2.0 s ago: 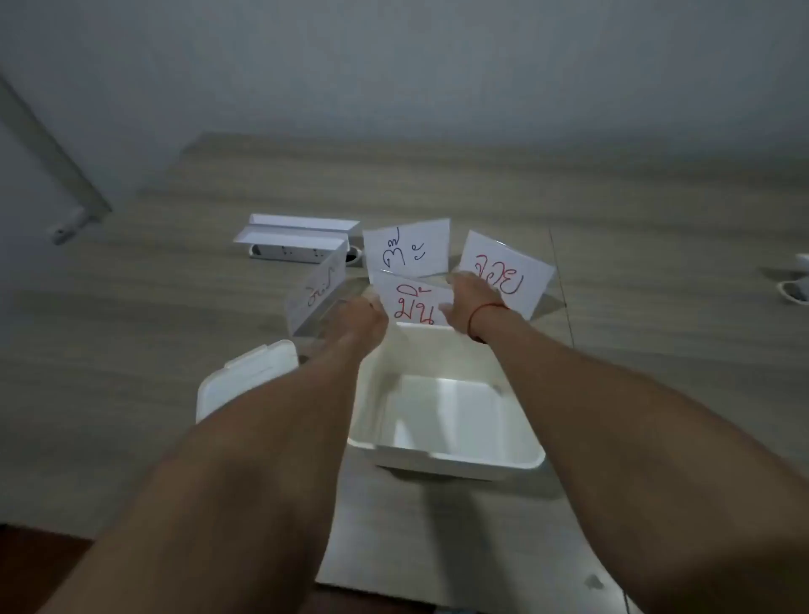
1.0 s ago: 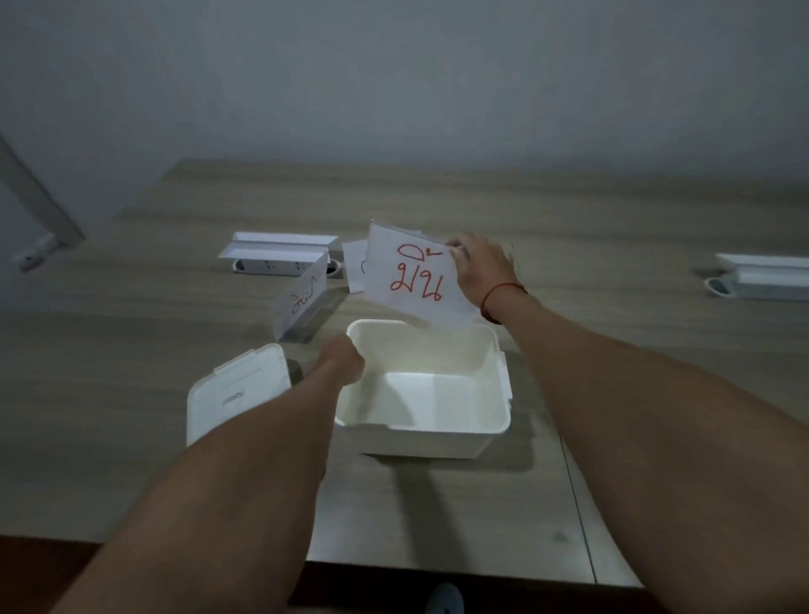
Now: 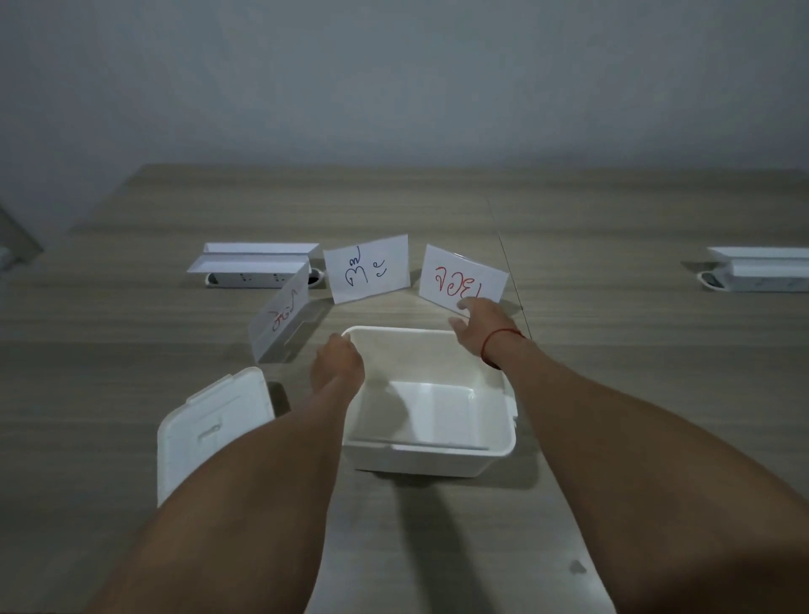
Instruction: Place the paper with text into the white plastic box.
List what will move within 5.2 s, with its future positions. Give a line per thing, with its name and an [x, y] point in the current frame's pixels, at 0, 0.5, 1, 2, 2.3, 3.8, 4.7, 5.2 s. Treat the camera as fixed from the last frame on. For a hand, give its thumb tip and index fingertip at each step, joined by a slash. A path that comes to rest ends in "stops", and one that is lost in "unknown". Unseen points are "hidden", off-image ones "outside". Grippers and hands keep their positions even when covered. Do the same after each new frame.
paper sign with red text จอย: [461, 281] [452, 269] [445, 252] [426, 360] hidden hidden hidden hidden
paper sign with red text in clear stand: [279, 314] [279, 314] [279, 314] [279, 314] [279, 306] [427, 334] hidden hidden
paper sign with blue text: [368, 268] [368, 268] [368, 268] [368, 268] [368, 268] [368, 268] [377, 258] [379, 249]
white plastic box: [427, 400] [434, 333] [429, 336] [427, 340] [426, 338] stops
left hand: [341, 338]/[339, 350] [361, 280]/[358, 297] [357, 291]/[354, 305] [344, 314]/[342, 326] [304, 282]/[291, 285] [413, 319]/[413, 328] [377, 242]/[367, 228] [364, 235]/[371, 236]
right hand: [451, 318]/[459, 307] [474, 267]/[480, 263] [473, 237]/[463, 231] [429, 315]/[425, 321] [399, 283]/[398, 271] [494, 335]/[498, 318] [437, 259]/[450, 284] [446, 263]/[455, 284]

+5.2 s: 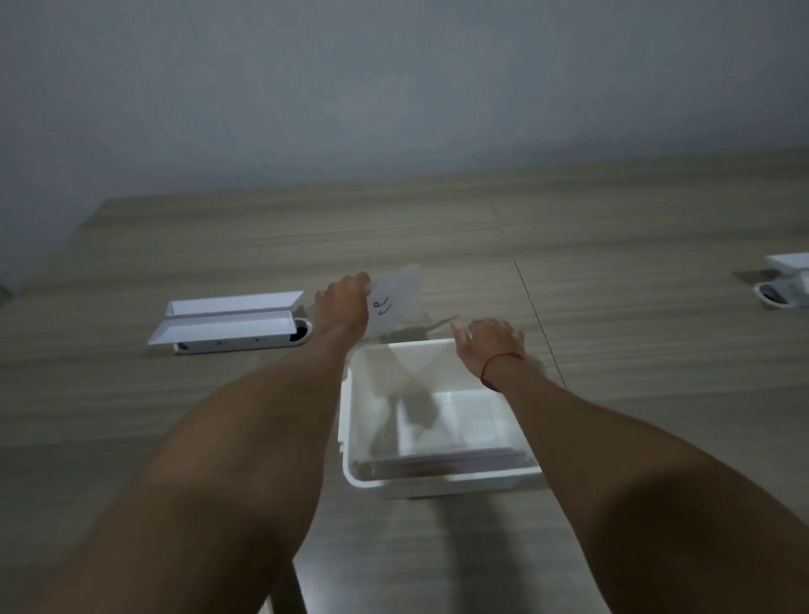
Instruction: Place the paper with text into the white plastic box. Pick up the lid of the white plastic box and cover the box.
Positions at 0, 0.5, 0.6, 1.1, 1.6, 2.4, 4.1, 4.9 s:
paper sign with blue text: [374, 305] [429, 322] [438, 353] [446, 445] [431, 431] hidden hidden hidden
white plastic box: [440, 418] [445, 436] [445, 445] [441, 448] [430, 435] [434, 493] stops
white plastic lid with handle: [149, 581] [149, 581] [149, 581] [149, 581] [149, 581] [149, 581] [164, 448] [439, 369]
left hand: [354, 293]/[363, 292] [415, 291]/[413, 293] [428, 324]/[423, 326] [412, 412]/[420, 408] [347, 415]/[338, 385] [109, 555]/[97, 563] [5, 514]/[5, 490] [329, 341]/[309, 343]
right hand: [460, 322]/[473, 341] [524, 411]/[525, 378] [531, 420]/[532, 389] [539, 422]/[538, 404] [519, 400]/[529, 377] [226, 472]/[255, 452] [209, 387]/[248, 377] [539, 350]/[546, 343]

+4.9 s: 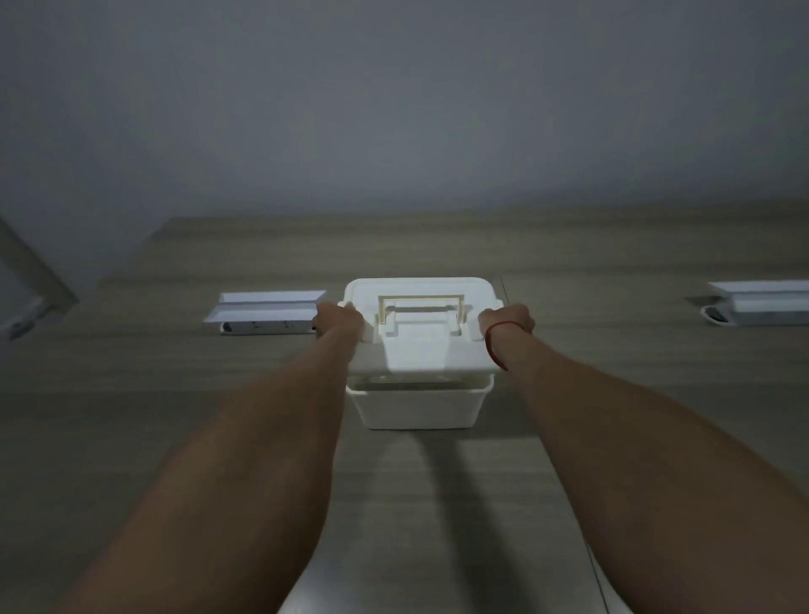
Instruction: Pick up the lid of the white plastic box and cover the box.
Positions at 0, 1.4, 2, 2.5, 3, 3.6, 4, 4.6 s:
white plastic lid with handle: [421, 325] [417, 352] [417, 354] [417, 354] [418, 354] [417, 354] [418, 353] [404, 327]
left hand: [347, 304]/[332, 310] [356, 338]/[341, 346] [361, 336]/[339, 358] [360, 340]/[341, 355] [354, 341]/[349, 349] [352, 340]/[349, 346] [385, 335]/[343, 339] [375, 321]/[334, 312]
right hand: [490, 317]/[500, 317] [476, 340]/[487, 340] [465, 336]/[473, 356] [465, 335]/[490, 356] [472, 337]/[495, 349] [484, 337]/[489, 344] [453, 332]/[486, 341] [439, 320]/[469, 321]

